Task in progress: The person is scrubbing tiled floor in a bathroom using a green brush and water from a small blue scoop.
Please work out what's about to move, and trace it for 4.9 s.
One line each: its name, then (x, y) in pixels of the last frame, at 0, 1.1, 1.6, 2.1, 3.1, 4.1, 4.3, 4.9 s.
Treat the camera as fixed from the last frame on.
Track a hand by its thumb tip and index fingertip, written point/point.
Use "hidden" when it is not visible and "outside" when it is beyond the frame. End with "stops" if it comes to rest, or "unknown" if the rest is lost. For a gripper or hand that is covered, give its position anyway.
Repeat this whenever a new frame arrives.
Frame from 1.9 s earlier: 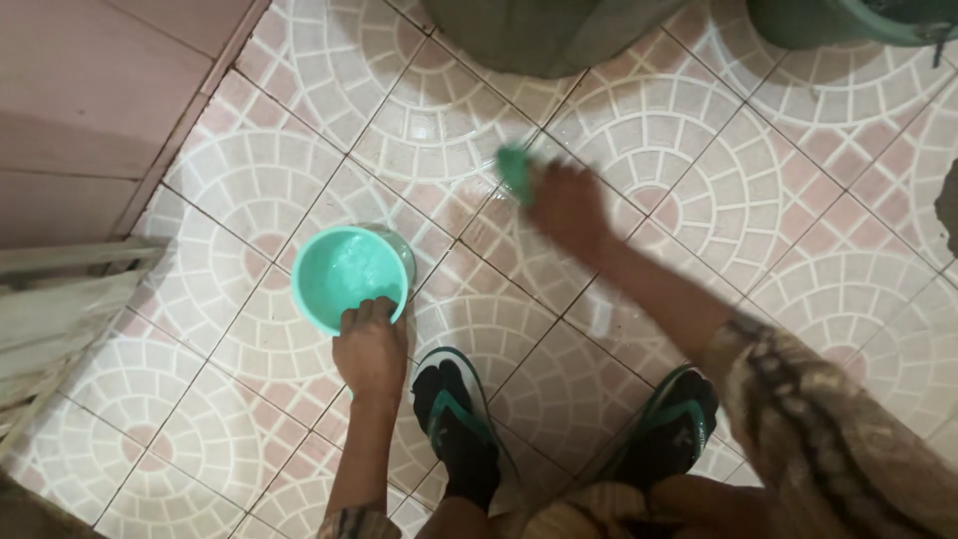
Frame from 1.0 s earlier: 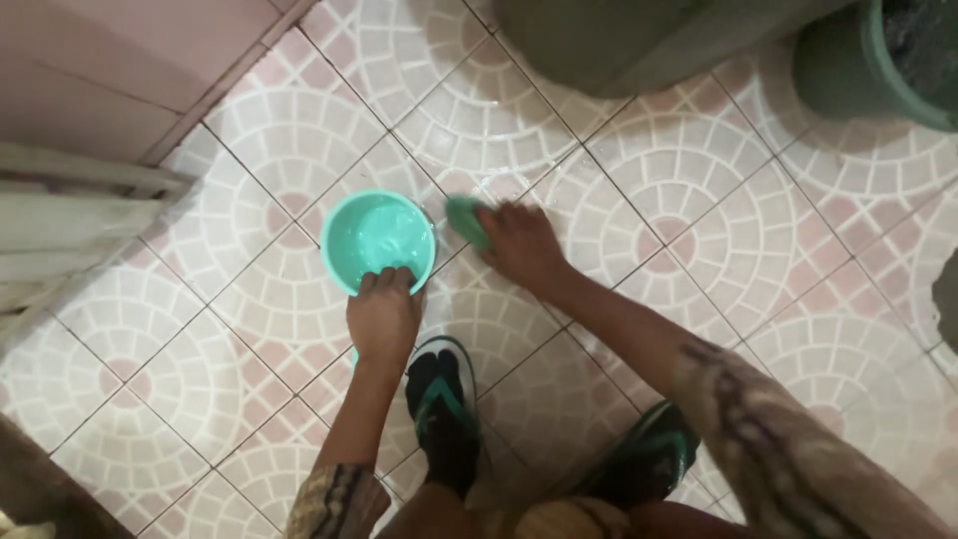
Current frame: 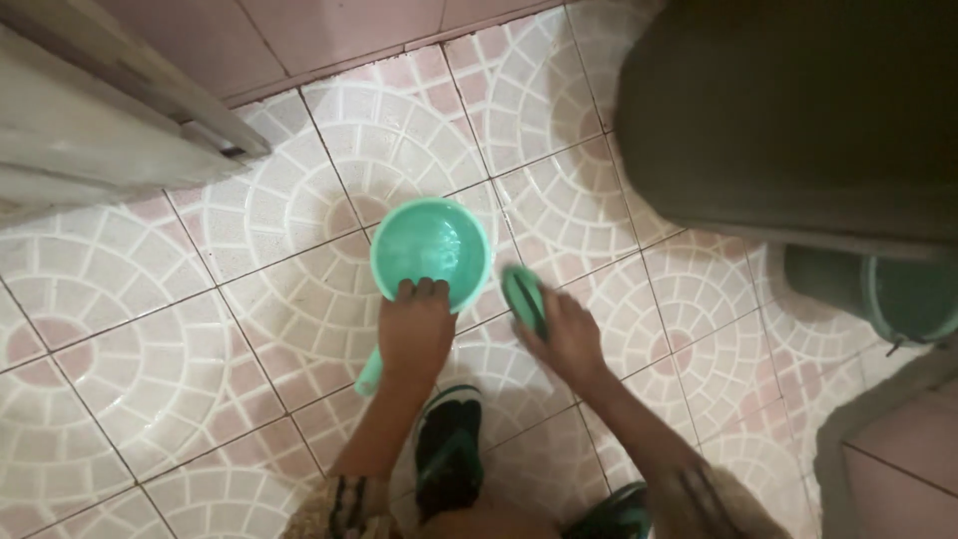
turquoise plastic water scoop: (430, 256) (408, 248) (411, 251) (410, 249) (409, 250) (406, 248) (394, 261) (368, 293)
green scrub brush: (525, 301) (462, 142) (493, 75) (516, 56) (525, 46) (386, 90) (414, 93) (364, 153)
left hand: (450, 315)/(440, 301) (431, 306)/(419, 291) (431, 300)/(422, 289) (431, 299)/(422, 289) (424, 295)/(420, 288) (427, 296)/(421, 287) (416, 308)/(407, 298) (396, 333)/(386, 330)
right hand: (513, 320)/(537, 279) (461, 187)/(481, 143) (480, 118)/(513, 69) (496, 92)/(531, 47) (528, 79)/(530, 34) (409, 129)/(407, 78) (432, 121)/(439, 80) (389, 179)/(380, 128)

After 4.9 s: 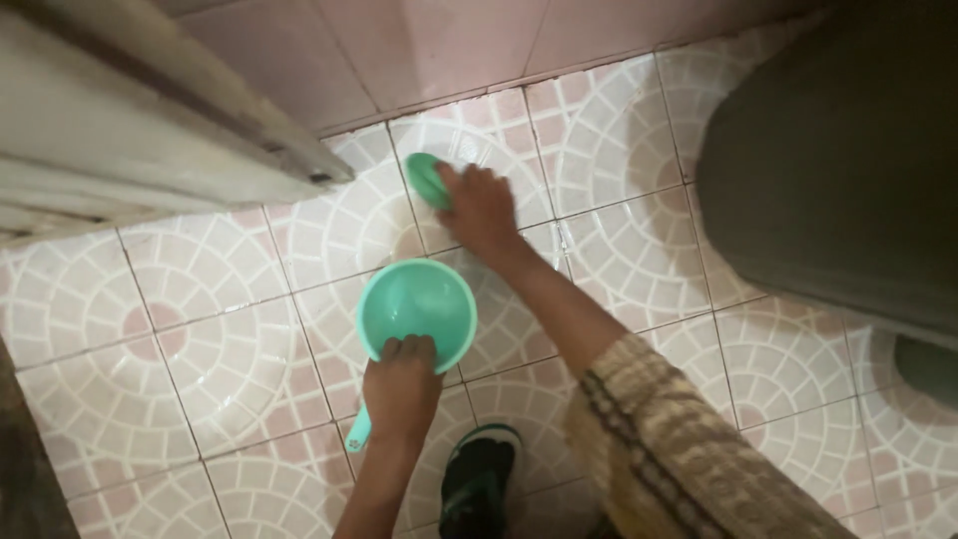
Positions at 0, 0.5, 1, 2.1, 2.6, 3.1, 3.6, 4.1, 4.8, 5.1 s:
turquoise plastic water scoop: (416, 317) (400, 335) (402, 333) (405, 331) (393, 342) (346, 346) (323, 348) (350, 317) (388, 370) (368, 373)
green scrub brush: (431, 181) (532, 199) (605, 161) (550, 186) (558, 177) (557, 176) (556, 177) (528, 186) (521, 192) (521, 192)
left hand: (437, 361)/(428, 357) (428, 381)/(415, 376) (430, 379)/(416, 375) (431, 379)/(417, 373) (429, 405)/(397, 361) (396, 389)/(386, 377) (337, 402)/(359, 366) (385, 351)/(376, 344) (407, 321)/(378, 320) (375, 323)/(349, 332)
right hand: (452, 207)/(449, 159) (529, 229)/(547, 185) (580, 194)/(615, 158) (540, 218)/(567, 177) (546, 208)/(577, 173) (545, 208)/(575, 170) (541, 209)/(571, 174) (519, 218)/(547, 179) (511, 225)/(540, 183) (510, 225)/(540, 185)

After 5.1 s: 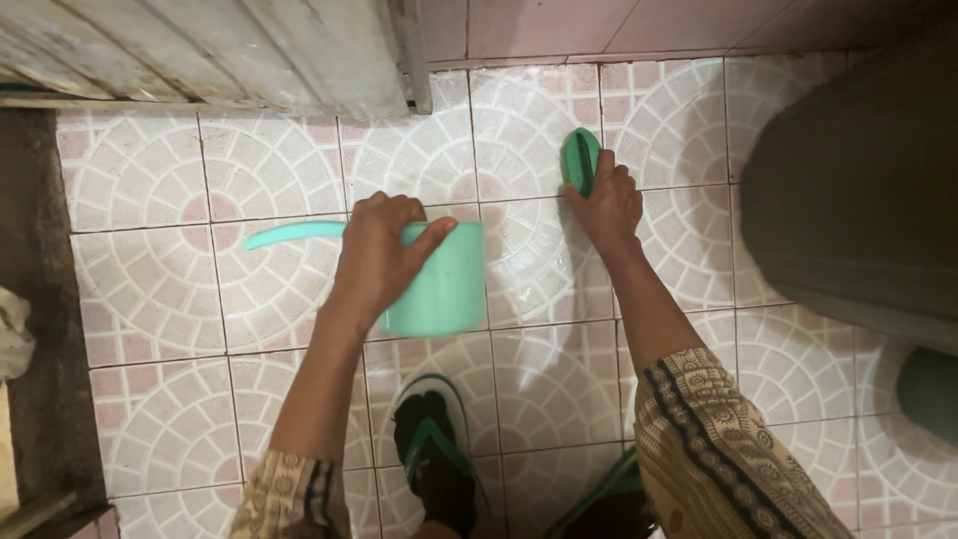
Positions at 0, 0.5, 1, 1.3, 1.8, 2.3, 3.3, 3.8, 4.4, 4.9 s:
turquoise plastic water scoop: (433, 277) (454, 257) (449, 268) (443, 269) stops
green scrub brush: (581, 163) (581, 164) (580, 163) (512, 203) (523, 204) (553, 195) (618, 185) (534, 218) stops
left hand: (453, 227)/(425, 235) (475, 307)/(473, 306) stops
right hand: (564, 192)/(600, 159) (565, 193)/(599, 163) (565, 192)/(598, 162) (517, 231)/(531, 185) (530, 225)/(551, 179) (545, 223)/(571, 178) (593, 213)/(631, 184) (528, 248)/(551, 203) stops

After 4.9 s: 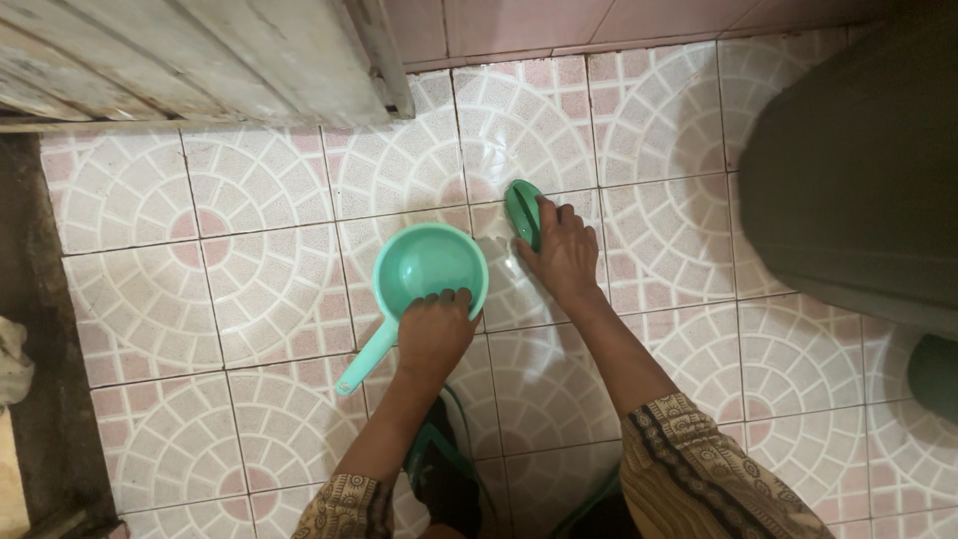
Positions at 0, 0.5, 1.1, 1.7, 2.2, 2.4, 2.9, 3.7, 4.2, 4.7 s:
turquoise plastic water scoop: (430, 279) (431, 278) (259, 316) (274, 315) (281, 309) (282, 310) (288, 312) (250, 339) (231, 392) (226, 395)
green scrub brush: (525, 214) (525, 213) (528, 210) (528, 209) (526, 208) (523, 208) (529, 206) (342, 227) (367, 236) (364, 232)
left hand: (476, 310)/(459, 309) (474, 309)/(460, 310) (333, 298)/(320, 316) (337, 299)/(328, 318) (343, 304)/(333, 311) (345, 305)/(335, 315) (346, 300)/(333, 318) (297, 342)/(294, 338) (280, 376)/(273, 376) (276, 364)/(267, 375)
right hand: (518, 245)/(542, 198) (518, 245)/(542, 198) (520, 241)/(545, 194) (520, 238)/(544, 195) (513, 238)/(541, 198) (511, 237)/(540, 199) (516, 233)/(547, 200) (353, 256)/(345, 206) (377, 259)/(357, 209) (368, 255)/(342, 208)

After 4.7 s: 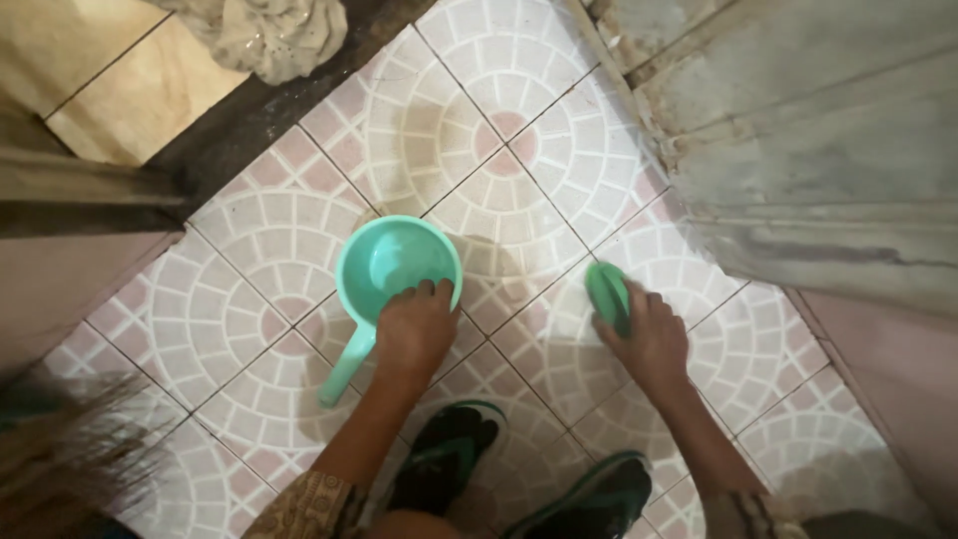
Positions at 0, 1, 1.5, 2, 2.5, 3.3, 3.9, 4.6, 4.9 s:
turquoise plastic water scoop: (398, 275) (403, 275) (403, 275) (405, 279) (256, 311) (242, 309) (243, 315) (247, 318) (291, 282)
green scrub brush: (609, 298) (511, 158) (503, 132) (548, 141) (521, 159) (401, 266) (371, 241) (326, 194) (383, 122)
left hand: (456, 302)/(441, 301) (460, 304)/(446, 301) (460, 305)/(447, 301) (455, 310)/(447, 305) (332, 308)/(319, 306) (308, 292)/(304, 311) (312, 300)/(304, 317) (315, 302)/(304, 317) (349, 292)/(338, 295)
right hand: (589, 311)/(618, 267) (513, 199)/(536, 147) (503, 175)/(526, 124) (531, 189)/(556, 152) (499, 202)/(526, 160) (421, 272)/(431, 260) (390, 259)/(398, 232) (348, 215)/(340, 159) (385, 160)/(394, 110)

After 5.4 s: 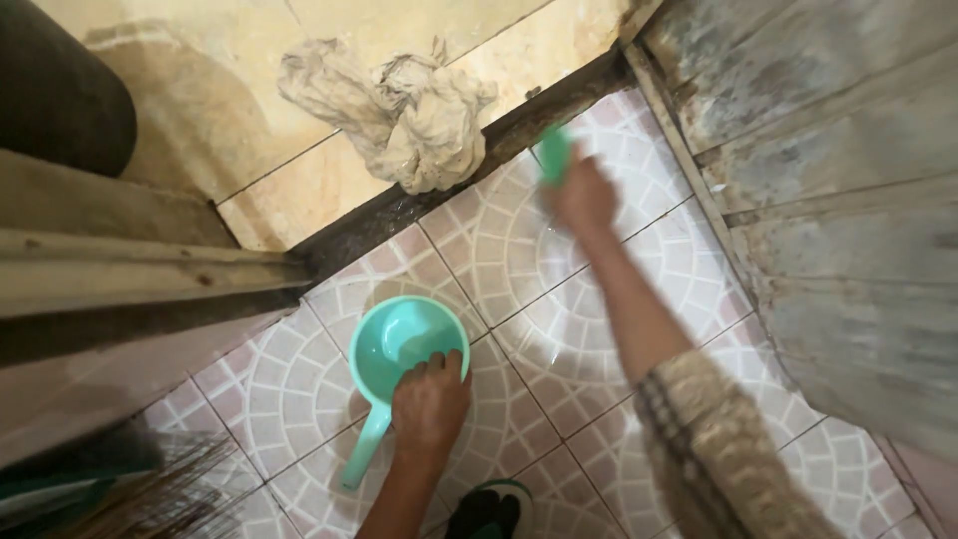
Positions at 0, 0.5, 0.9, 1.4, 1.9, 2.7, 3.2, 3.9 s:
turquoise plastic water scoop: (409, 353) (407, 353) (360, 373) (226, 451) (239, 441) (240, 447) (277, 417) (288, 419)
green scrub brush: (555, 156) (582, 148) (505, 201) (307, 347) (355, 277) (320, 348) (446, 309) (419, 387)
left hand: (466, 369)/(454, 371) (467, 362)/(453, 370) (416, 389)/(406, 389) (302, 423)/(290, 435) (313, 418)/(301, 434) (309, 423)/(298, 442) (344, 403)/(331, 419) (357, 403)/(339, 423)
right hand: (541, 191)/(564, 150) (558, 181)/(588, 147) (509, 225)/(523, 192) (343, 348)/(332, 316) (379, 306)/(382, 270) (345, 370)/(334, 331) (461, 324)/(466, 302) (441, 407)/(433, 376)

